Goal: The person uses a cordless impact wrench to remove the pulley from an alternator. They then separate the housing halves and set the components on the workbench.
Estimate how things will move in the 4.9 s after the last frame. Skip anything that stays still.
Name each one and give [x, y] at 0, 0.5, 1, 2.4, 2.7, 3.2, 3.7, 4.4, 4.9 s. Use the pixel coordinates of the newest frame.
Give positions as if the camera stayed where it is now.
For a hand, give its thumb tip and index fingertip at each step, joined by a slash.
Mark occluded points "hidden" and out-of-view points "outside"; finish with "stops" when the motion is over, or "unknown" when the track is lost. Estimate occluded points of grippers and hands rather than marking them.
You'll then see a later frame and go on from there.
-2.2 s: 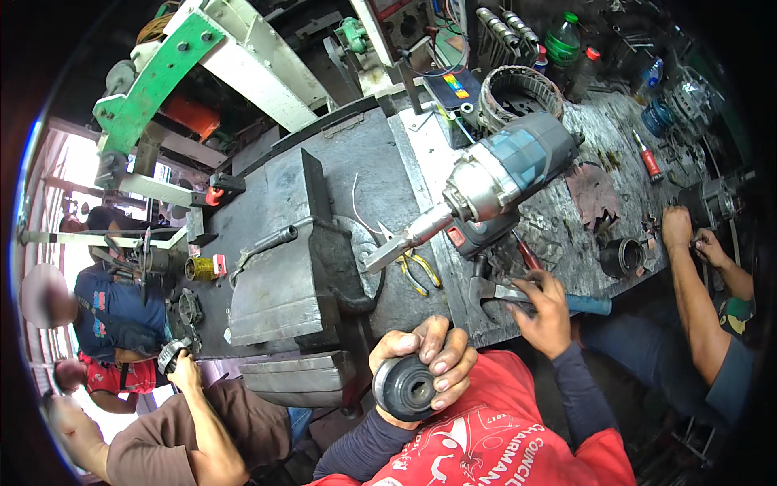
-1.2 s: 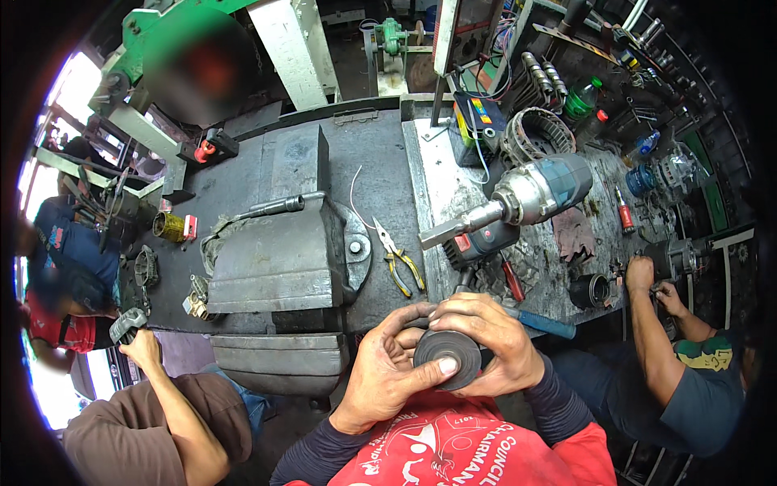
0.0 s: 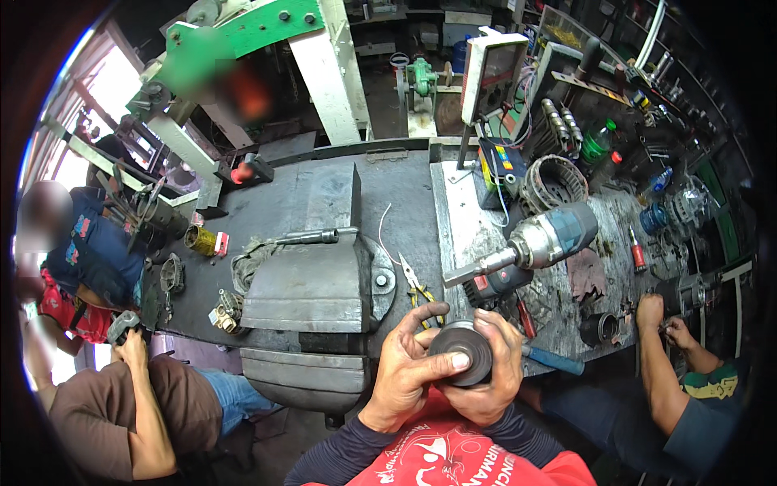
black grooved pulley: [460, 356] [454, 360] [457, 387] [449, 387] [454, 391] [444, 388] [437, 380] [425, 371] [409, 386]
left hand: [460, 362]/[444, 308] [457, 370]/[440, 313] [460, 395]/[445, 320] [410, 376]/[441, 367] [414, 392]/[439, 375] [404, 378]/[443, 351] [420, 384]/[437, 347] [389, 364]/[423, 338] [364, 355]/[431, 354]
right hand: [435, 370]/[474, 320] [441, 382]/[458, 324] [445, 402]/[443, 350] [440, 412]/[453, 350] [441, 427]/[450, 358] [432, 425]/[437, 347] [473, 468]/[490, 452] [473, 467]/[502, 449] [459, 428]/[473, 398]

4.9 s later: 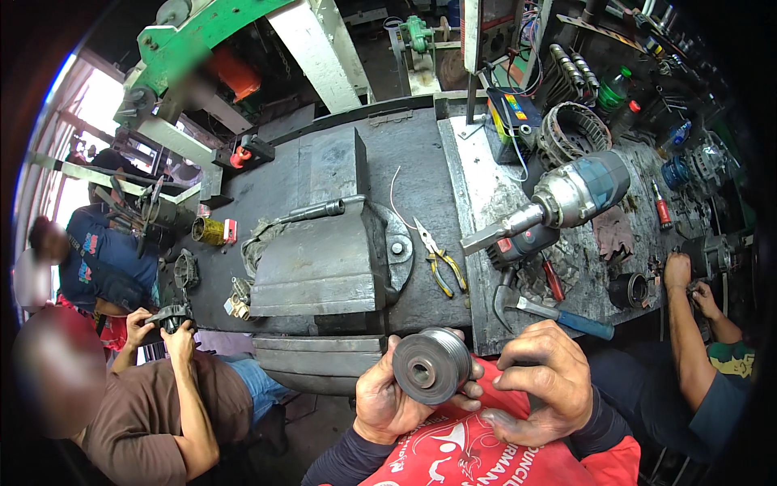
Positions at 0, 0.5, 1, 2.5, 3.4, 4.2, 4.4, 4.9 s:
black grooved pulley: [431, 366] [437, 362] [412, 363] [226, 361] [250, 346] [244, 336] [216, 260] hidden
left hand: [381, 334]/[454, 329] [388, 355]/[446, 325] [426, 363]/[435, 310] [304, 379]/[269, 319] [257, 336]/[279, 312] [252, 337]/[268, 301] [216, 263]/[219, 248] [252, 242]/[247, 244]
right hand: [486, 412]/[500, 382] [474, 469]/[501, 449] [461, 450]/[480, 436] [339, 376]/[338, 380] [297, 379]/[265, 301] [299, 375]/[265, 296] [353, 357]/[337, 281] [436, 347]/[423, 308]

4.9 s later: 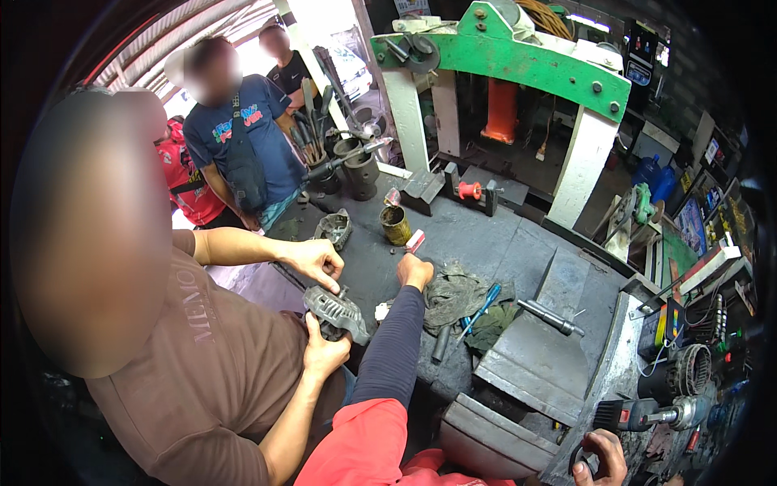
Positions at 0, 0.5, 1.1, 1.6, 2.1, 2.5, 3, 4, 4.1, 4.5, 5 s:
cordless impact wrench: [684, 414] [684, 414] [665, 403] [661, 391] [670, 375] [676, 374] [692, 390] stops
left hand: [424, 265]/[414, 261] [434, 267]/[415, 253] [457, 382]/[447, 365] [488, 399]/[470, 384] [490, 398]/[472, 382] [490, 402]/[471, 385] [500, 409]/[481, 388] [497, 417]/[481, 394] [495, 417]/[479, 393] [473, 415]/[457, 383] [371, 335]/[361, 319]
right hand: [580, 465]/[591, 437] outside/[569, 472] [625, 432]/[651, 410] [631, 403]/[648, 385] [646, 385]/[657, 376] [652, 383]/[662, 377] [609, 437]/[617, 431] [487, 466]/[513, 443] [485, 466]/[511, 443] [483, 465]/[507, 443] [489, 457]/[511, 442]

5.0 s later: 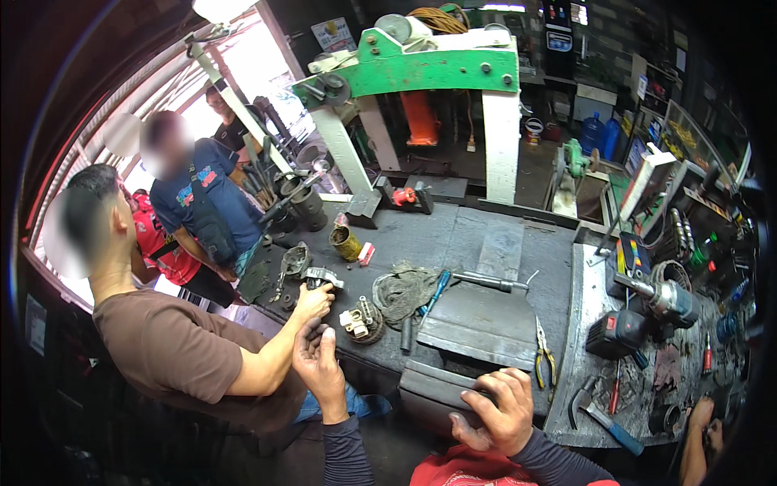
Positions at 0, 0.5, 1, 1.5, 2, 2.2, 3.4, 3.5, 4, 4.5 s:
silver alternator housing with rotor: [322, 279] [322, 279] [322, 279] [319, 287] [319, 286] [318, 286] [503, 412] [546, 421] [573, 416] [548, 399]
left hand: [328, 331]/[318, 319] [307, 291]/[303, 285] [307, 278]/[293, 278] [326, 283]/[297, 290] [313, 282]/[313, 288] [312, 281]/[316, 286] [409, 383]/[442, 352] [458, 402]/[484, 371] [539, 426]/[548, 402] [531, 430]/[528, 419]
right hand: [454, 416]/[469, 396] [466, 413]/[477, 395] [468, 409]/[477, 391] [471, 407]/[478, 389] [472, 410]/[479, 392] [473, 410]/[480, 392] [493, 404]/[498, 361] [505, 423]/[505, 383] [535, 395]/[524, 387] [510, 416]/[515, 382]

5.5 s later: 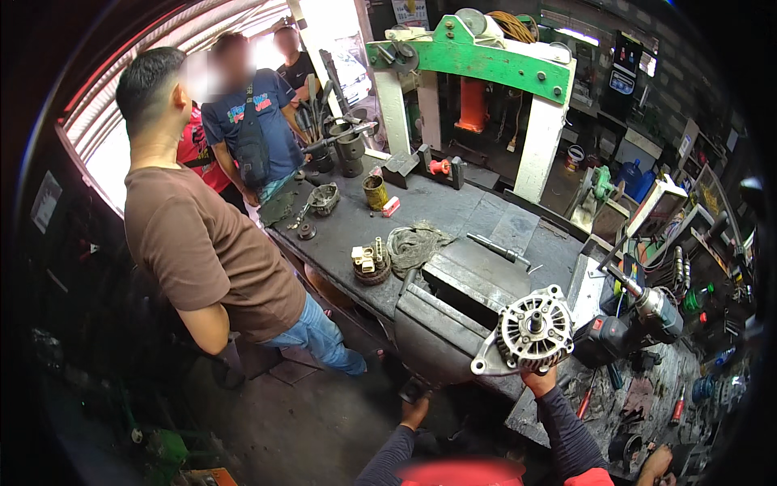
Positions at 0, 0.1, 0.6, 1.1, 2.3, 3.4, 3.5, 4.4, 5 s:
steel bench vise handle: [413, 390] [417, 391] [407, 390] [366, 352] [394, 372] [418, 402] [400, 386] [408, 396] [398, 392]
left hand: [430, 398]/[423, 386] [435, 405]/[427, 394] [438, 410]/[383, 383] [354, 330]/[347, 323] [362, 334]/[361, 348] [384, 364]/[380, 363] [410, 396]/[422, 394] [462, 429]/[470, 418] [358, 369]/[359, 347]
right hand: [511, 360]/[515, 340] [508, 362]/[513, 339] [501, 359]/[510, 332] [505, 359]/[512, 336] [527, 344]/[533, 322] [511, 357]/[512, 334] stops

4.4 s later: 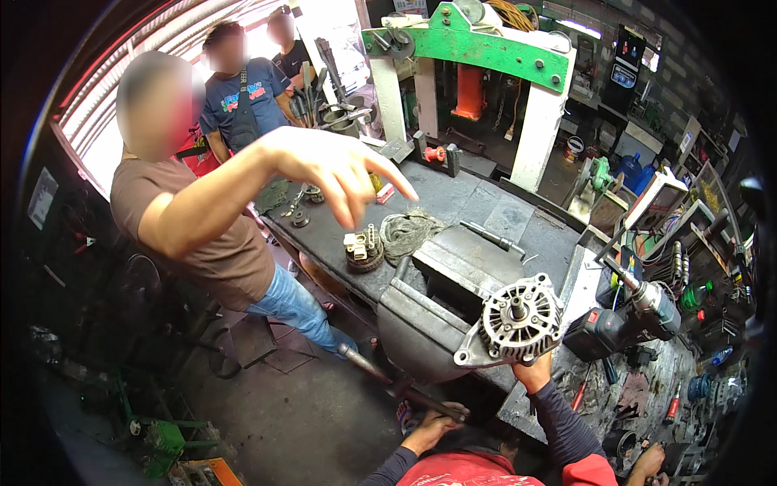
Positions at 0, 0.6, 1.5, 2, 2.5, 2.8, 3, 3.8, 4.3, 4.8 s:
silver alternator housing with rotor: [520, 321] [517, 319] [506, 325] [498, 324] [497, 325] [500, 327] [501, 329] [493, 327] [489, 324] [491, 331]
steel bench vise handle: [401, 385] [390, 381] [385, 389] [360, 368] [394, 431] [338, 346] [408, 402] [445, 440] [357, 388] [382, 402]
left hand: [455, 420]/[463, 409] [350, 358]/[351, 335] [433, 402]/[429, 397] [340, 361]/[349, 344] [402, 444]/[423, 418] [352, 368]/[353, 348] [435, 403]/[435, 399] [442, 448]/[425, 428] [382, 385]/[373, 385] [397, 387]/[408, 383]
right hand: [504, 349]/[505, 328] [505, 344]/[507, 324] [490, 349]/[498, 327] [483, 346]/[492, 329] [481, 349]/[490, 328] [481, 352]/[493, 327] [480, 358]/[497, 327] [477, 357]/[483, 334] [479, 344]/[482, 330] [469, 360]/[488, 329]

